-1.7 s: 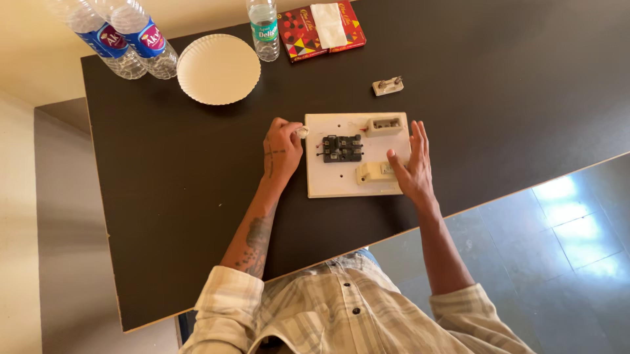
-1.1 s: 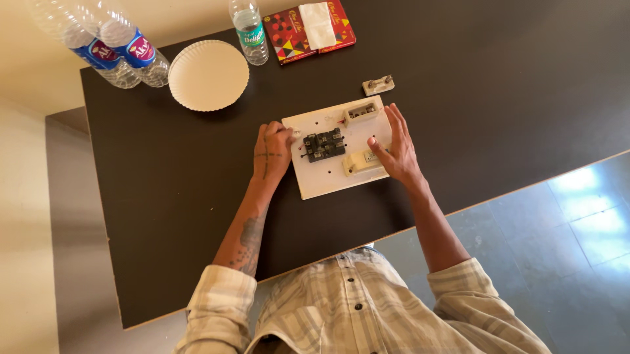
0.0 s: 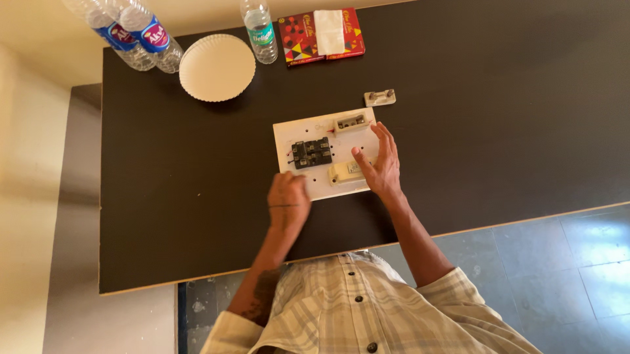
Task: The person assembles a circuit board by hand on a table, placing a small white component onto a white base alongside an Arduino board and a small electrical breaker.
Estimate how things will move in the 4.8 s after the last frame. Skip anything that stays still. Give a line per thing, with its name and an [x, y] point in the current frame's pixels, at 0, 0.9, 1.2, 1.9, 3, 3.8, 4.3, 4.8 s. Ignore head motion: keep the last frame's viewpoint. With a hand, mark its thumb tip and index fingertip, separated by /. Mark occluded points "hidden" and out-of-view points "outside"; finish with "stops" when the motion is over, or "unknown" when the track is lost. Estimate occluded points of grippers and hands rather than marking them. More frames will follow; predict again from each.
white electrical board with switch and breaker: [328, 154] [328, 154] [324, 156] [319, 143] stops
crumpled white tissue wad: [296, 169] [322, 175] [304, 195] [331, 185] [366, 177] [383, 168] [360, 175] [294, 196]
left hand: [302, 182]/[305, 179] [317, 181]/[320, 176] [293, 198]/[301, 193] [326, 191]/[327, 186] [313, 193]/[312, 188] [314, 193]/[313, 187] [303, 194]/[306, 188] [282, 194]/[290, 185]
right hand: [355, 149]/[374, 125] [356, 148]/[374, 124] [364, 150]/[378, 124] [330, 202]/[331, 191] [370, 177]/[373, 171] [387, 170]/[390, 164] [365, 177]/[368, 171] [300, 204]/[302, 199]

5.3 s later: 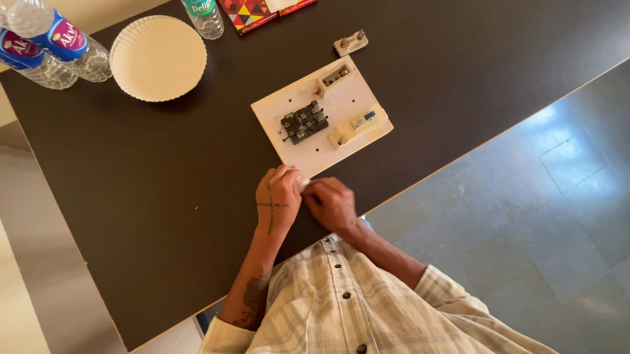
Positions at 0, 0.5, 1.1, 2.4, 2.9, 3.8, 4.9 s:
crumpled white tissue wad: [303, 185] [364, 151] [376, 148] [372, 159] [371, 153] [369, 150] [377, 147]
left hand: [294, 177]/[298, 174] [299, 176]/[300, 176] [348, 174]/[349, 169] [363, 168]/[365, 159] [365, 166]/[365, 156] [367, 165]/[366, 156] [372, 165]/[370, 159]
right hand: [309, 194]/[310, 192] [370, 154]/[372, 153] [382, 150]/[384, 149] [385, 156]/[384, 150] [376, 161]/[378, 144] [373, 151]/[371, 142] [375, 145]/[373, 140]

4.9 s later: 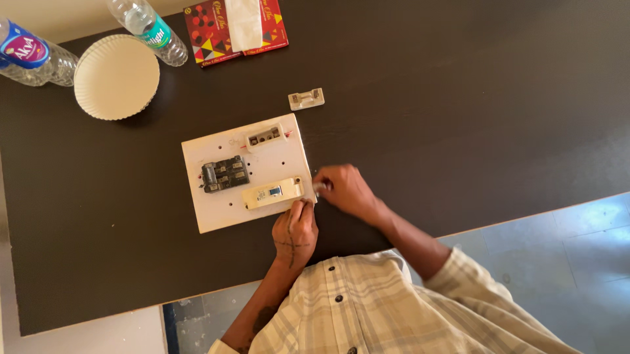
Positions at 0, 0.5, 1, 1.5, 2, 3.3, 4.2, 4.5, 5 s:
white electrical board with switch and breaker: [249, 172] [249, 172] [249, 172] [249, 172] [249, 172] [219, 173] [211, 166] [220, 158] [220, 158]
crumpled white tissue wad: [319, 188] [307, 155] [297, 113] [308, 165] [318, 197] [300, 125] [325, 235] [344, 181] [352, 248]
left hand: [310, 206]/[309, 201] [308, 207]/[307, 202] [307, 207]/[305, 200] [306, 208]/[304, 200] [305, 211]/[304, 199] [255, 189]/[242, 175] [259, 183]/[243, 169] [265, 185]/[245, 162] [305, 211]/[300, 197]
right hand: [317, 186]/[316, 181] [306, 154]/[304, 146] [296, 112]/[297, 104] [310, 168]/[308, 162] [324, 194]/[320, 186] [307, 124]/[299, 121] [337, 234]/[326, 236] [358, 177]/[349, 177] [358, 250]/[352, 249]

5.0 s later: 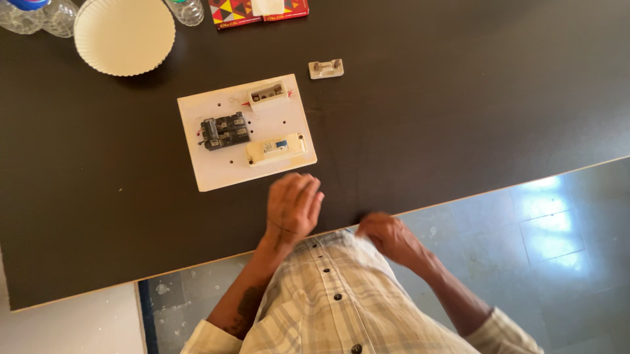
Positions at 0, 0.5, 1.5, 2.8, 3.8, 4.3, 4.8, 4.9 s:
crumpled white tissue wad: [360, 233] [371, 107] [357, 126] [354, 182] [362, 171] [330, 173] [296, 175] [270, 181]
left hand: [321, 193]/[317, 179] [345, 205]/[344, 190] [320, 206]/[316, 199] [319, 206]/[318, 202] [272, 212]/[271, 210] [218, 209]/[220, 205] [187, 221]/[191, 211] [186, 223]/[190, 211]
right hand: [367, 235]/[361, 234] [376, 108]/[372, 102] [369, 126]/[360, 124] [365, 182]/[357, 183] [363, 170]/[366, 166] [239, 234]/[239, 229] [297, 175]/[299, 171] [274, 182]/[275, 178]

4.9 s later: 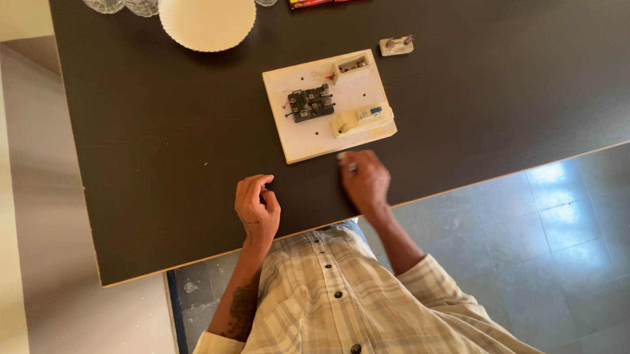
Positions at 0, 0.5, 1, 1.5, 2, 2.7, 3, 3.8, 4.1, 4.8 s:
crumpled white tissue wad: [343, 158] [295, 213] [243, 176] [161, 125] [109, 219] [276, 165] [376, 144] [323, 93] [302, 96] [293, 109]
left hand: [262, 189]/[269, 177] [258, 190]/[266, 181] [218, 192]/[221, 181] [164, 218]/[161, 206] [118, 227]/[106, 225] [237, 166]/[237, 174] [274, 160]/[272, 158] [280, 124]/[277, 117] [285, 111]/[286, 100] [277, 105]/[278, 94]
right hand: [346, 159]/[347, 156] [298, 219]/[294, 214] [247, 179]/[247, 177] [163, 125]/[168, 124] [113, 215]/[108, 212] [282, 159]/[276, 153] [381, 139]/[379, 133] [329, 99]/[324, 89] [302, 90]/[298, 82] [293, 100]/[295, 100]

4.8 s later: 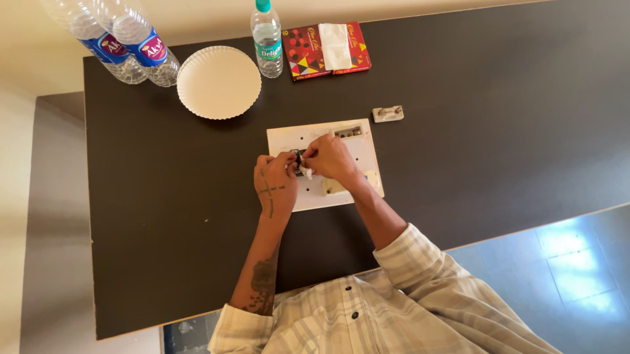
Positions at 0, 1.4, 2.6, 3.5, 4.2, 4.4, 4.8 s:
crumpled white tissue wad: [305, 168] [316, 154] [301, 157] [293, 157] [299, 162] [296, 159] [304, 161]
right hand: [305, 160]/[307, 160] [316, 145]/[315, 140] [309, 159]/[305, 143] [300, 150]/[304, 142] [326, 151]/[327, 134] [320, 156]/[324, 139] [322, 158]/[323, 142]

